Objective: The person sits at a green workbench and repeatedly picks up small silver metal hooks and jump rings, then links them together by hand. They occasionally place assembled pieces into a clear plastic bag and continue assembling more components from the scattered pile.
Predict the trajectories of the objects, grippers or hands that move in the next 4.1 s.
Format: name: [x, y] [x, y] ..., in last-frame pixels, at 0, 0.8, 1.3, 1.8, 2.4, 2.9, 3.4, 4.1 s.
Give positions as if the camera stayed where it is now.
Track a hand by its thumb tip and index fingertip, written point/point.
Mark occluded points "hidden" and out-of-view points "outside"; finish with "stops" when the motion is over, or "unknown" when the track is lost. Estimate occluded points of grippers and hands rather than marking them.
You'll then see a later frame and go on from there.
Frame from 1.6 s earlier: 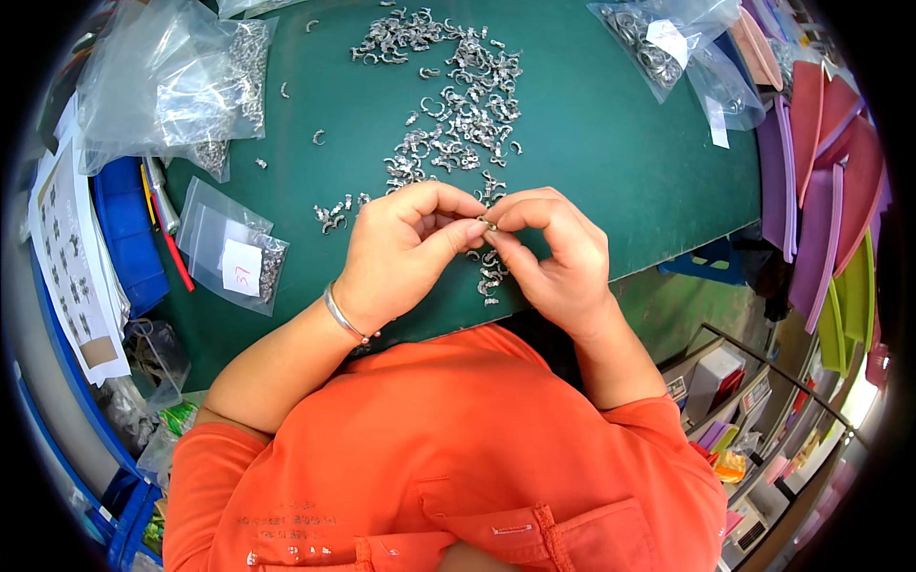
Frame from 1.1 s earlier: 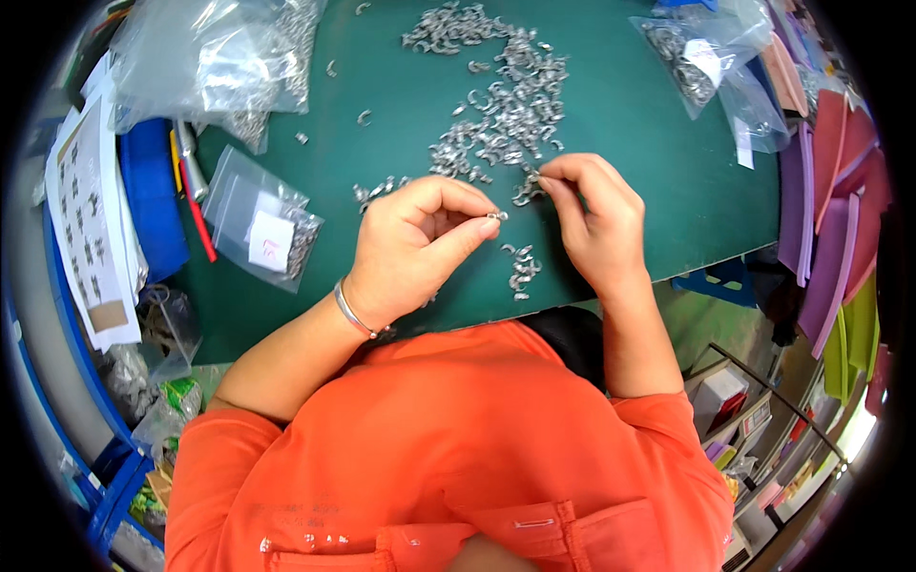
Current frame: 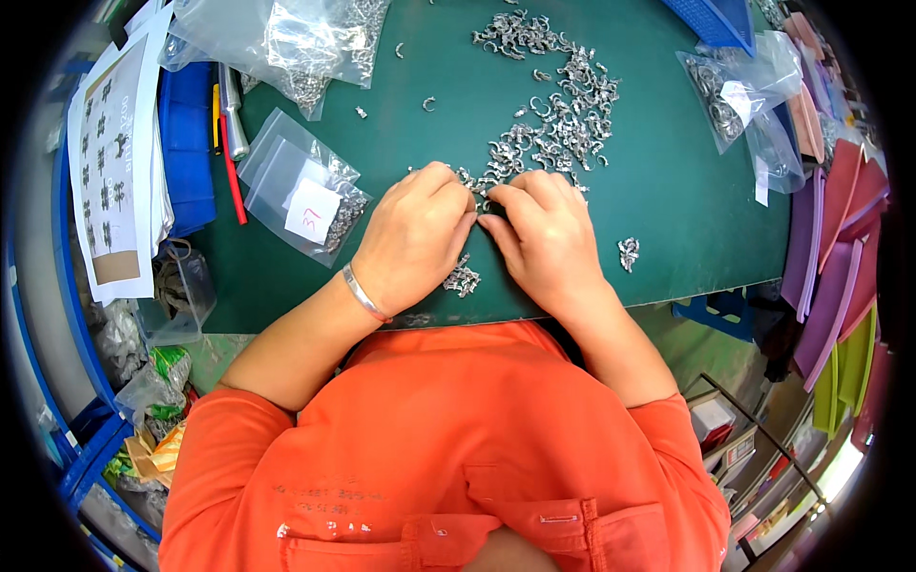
small silver hook: hidden [566, 206] [564, 206] [559, 255] [568, 227] [557, 260] hidden hidden
left hand: [465, 211]/[465, 204] [533, 279]/[556, 257] [520, 268]/[538, 247] [543, 250]/[548, 243] [535, 252]/[543, 229] [547, 257]/[542, 237] [541, 249]/[538, 229] [528, 244]/[531, 222]
right hand: [494, 218]/[501, 206] [564, 297]/[575, 254] [573, 228]/[577, 216] [566, 255]/[579, 256] [568, 236]/[583, 231] [550, 267]/[555, 247] [639, 244]/[640, 232] [640, 252]/[637, 246]

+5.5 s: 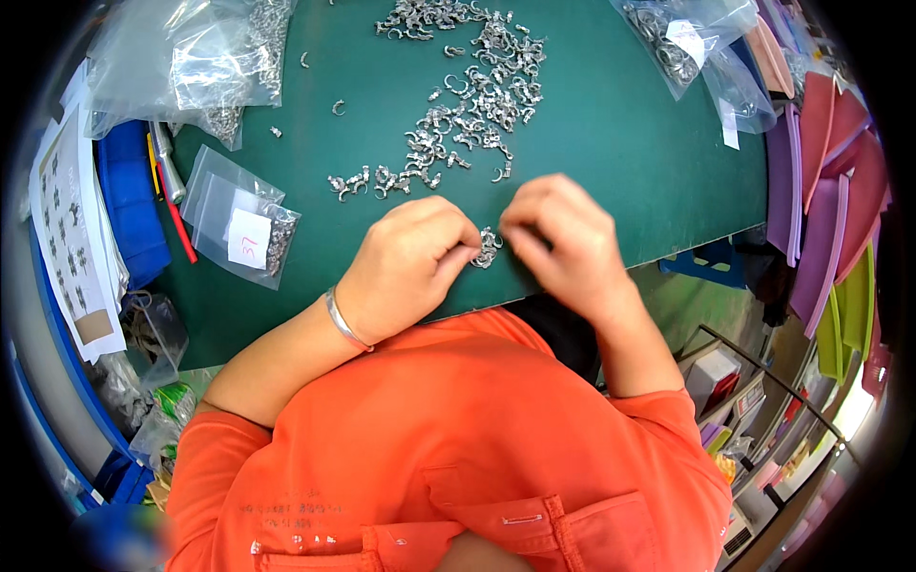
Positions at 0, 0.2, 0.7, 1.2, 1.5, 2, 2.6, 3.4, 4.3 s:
small silver hook: hidden hidden [509, 169] [514, 175] [487, 203] hidden hidden hidden hidden
left hand: [464, 248]/[468, 242] [466, 252]/[474, 248] [429, 198]/[437, 181] [406, 187]/[412, 177] [427, 214]/[429, 197] [396, 223]/[402, 202] [379, 227]/[381, 207] [398, 230]/[398, 218] [391, 230]/[391, 221]
right hand: [514, 223]/[517, 215] [501, 245]/[502, 236] [526, 180]/[529, 171] [530, 180]/[530, 173] [497, 205]/[500, 198] [473, 177]/[478, 172] [431, 172]/[418, 162] [445, 182]/[434, 170] [451, 164]/[443, 153]

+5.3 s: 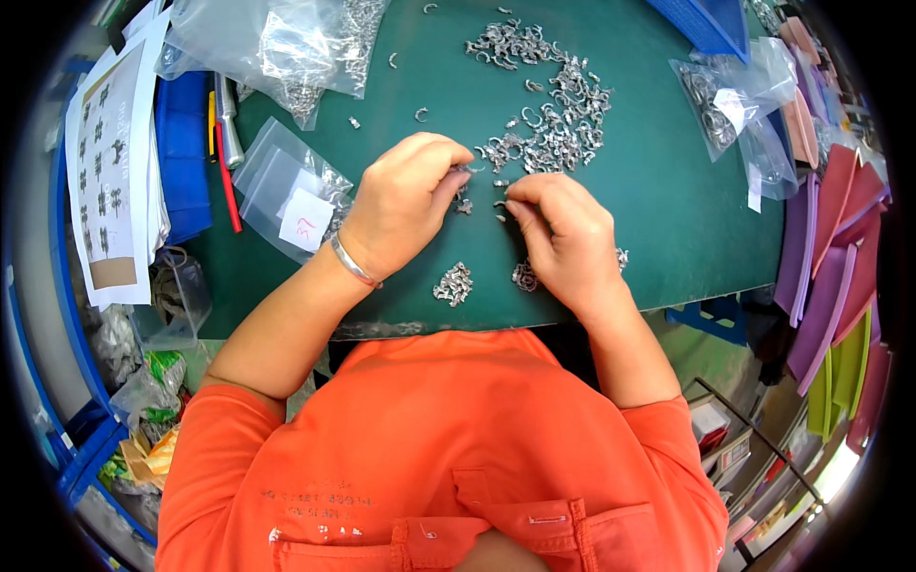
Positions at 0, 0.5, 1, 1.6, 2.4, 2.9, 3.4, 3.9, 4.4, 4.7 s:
small silver hook: hidden hidden hidden hidden hidden hidden hidden [499, 219] [499, 219] [476, 238]
left hand: [463, 170]/[467, 156] [447, 166]/[453, 158] [437, 171]/[443, 158] [440, 199]/[439, 166] [405, 160]/[410, 146] [451, 163]/[456, 135] [454, 248]/[449, 244] [442, 251]/[446, 236] [418, 251]/[431, 224] [427, 252]/[432, 241]
right hand: [516, 203]/[518, 193] [472, 271]/[467, 262] [503, 167]/[505, 157] [499, 186]/[498, 177] [513, 184]/[507, 174] [531, 187]/[532, 176] [502, 202]/[495, 191] [533, 171]/[535, 168] [515, 237]/[514, 229] [486, 248]/[488, 241]

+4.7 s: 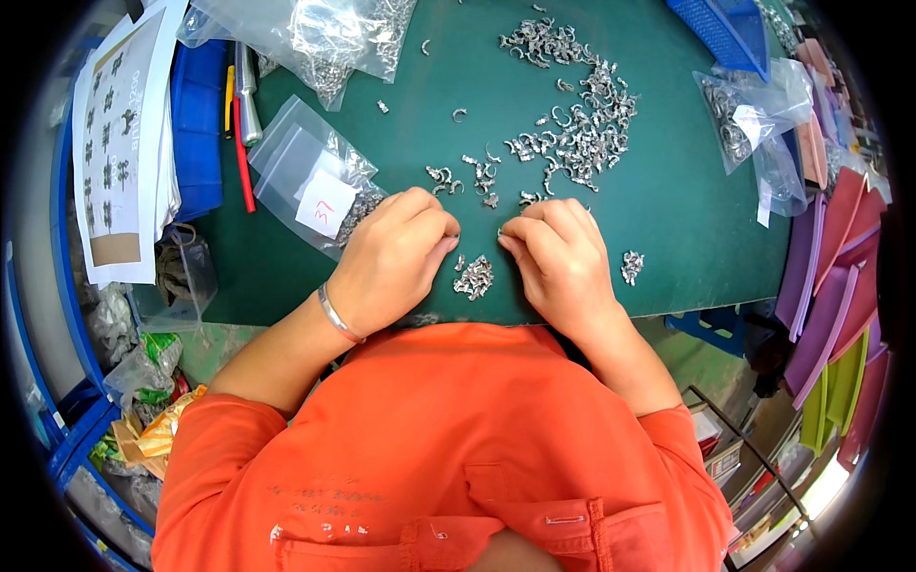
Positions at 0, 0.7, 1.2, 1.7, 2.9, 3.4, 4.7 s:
small silver hook: hidden hidden hidden [469, 210] [531, 252] [542, 258] hidden
small silver hook: [499, 232] hidden hidden [496, 219] [568, 256] [572, 257] hidden
left hand: [448, 243]/[454, 232] [474, 217]/[488, 202] [479, 226]/[489, 211] [458, 220]/[456, 214] [526, 252]/[544, 237] [530, 258]/[555, 218] [526, 209]/[538, 196]
right hand: [508, 242]/[511, 236] [522, 217]/[524, 205] [509, 225]/[510, 218] [517, 225]/[511, 215] [568, 262]/[578, 257] [566, 264]/[580, 243] [596, 216]/[602, 210]

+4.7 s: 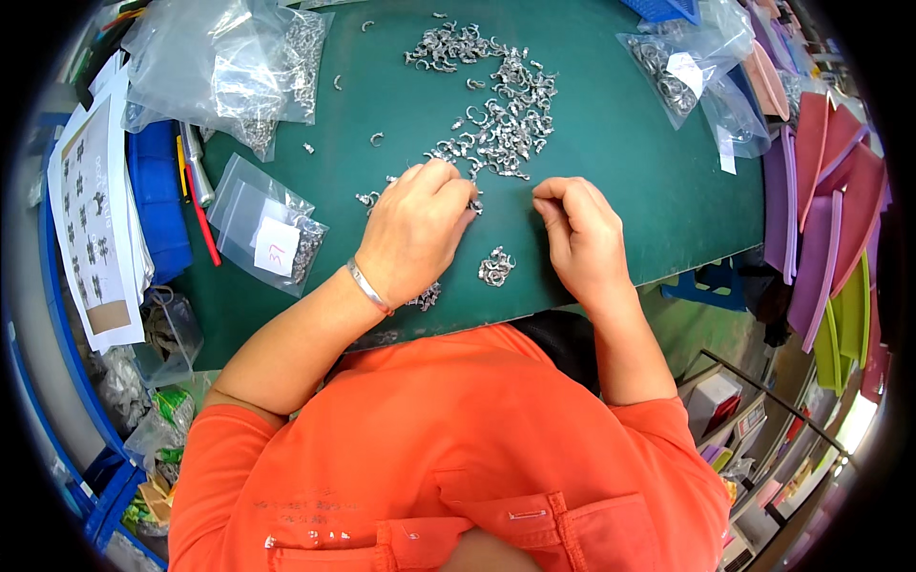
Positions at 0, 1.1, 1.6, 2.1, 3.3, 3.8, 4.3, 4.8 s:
left hand: [464, 213]/[471, 198] [400, 188]/[408, 177] [402, 184]/[400, 171] [369, 156]/[375, 146] [352, 77]/[342, 76] [398, 180]/[401, 170] [386, 178]/[389, 171] [396, 204]/[396, 197]
right hand: [535, 204]/[539, 197] [473, 191]/[471, 181] [451, 195]/[451, 187] [464, 185]/[456, 181] [472, 167]/[471, 160] [437, 159]/[440, 154] [446, 172]/[449, 170] [435, 210]/[440, 206]

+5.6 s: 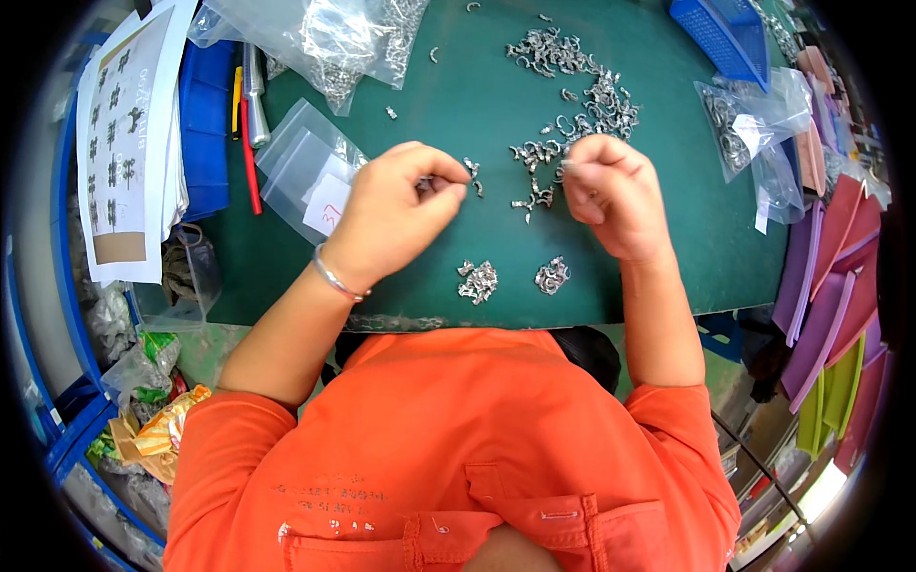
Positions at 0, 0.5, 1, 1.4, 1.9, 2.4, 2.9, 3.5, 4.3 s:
small silver hook: hidden hidden hidden [471, 167] [471, 167] [471, 167] [492, 177] [496, 186] hidden
left hand: [457, 189]/[461, 177] [483, 199]/[480, 183] [493, 198]/[502, 190] [459, 196]/[468, 187] [442, 213]/[455, 172] [442, 205]/[444, 189] [437, 194]/[437, 184] [462, 193]/[464, 169] [472, 194]/[470, 184]
right hand: [572, 165]/[569, 166] [536, 185]/[507, 213] [624, 233]/[612, 221] [538, 272]/[542, 265] [526, 211]/[528, 203] [498, 189]/[500, 179] [504, 181]/[500, 172] [507, 181]/[509, 169] [501, 198]/[494, 187]

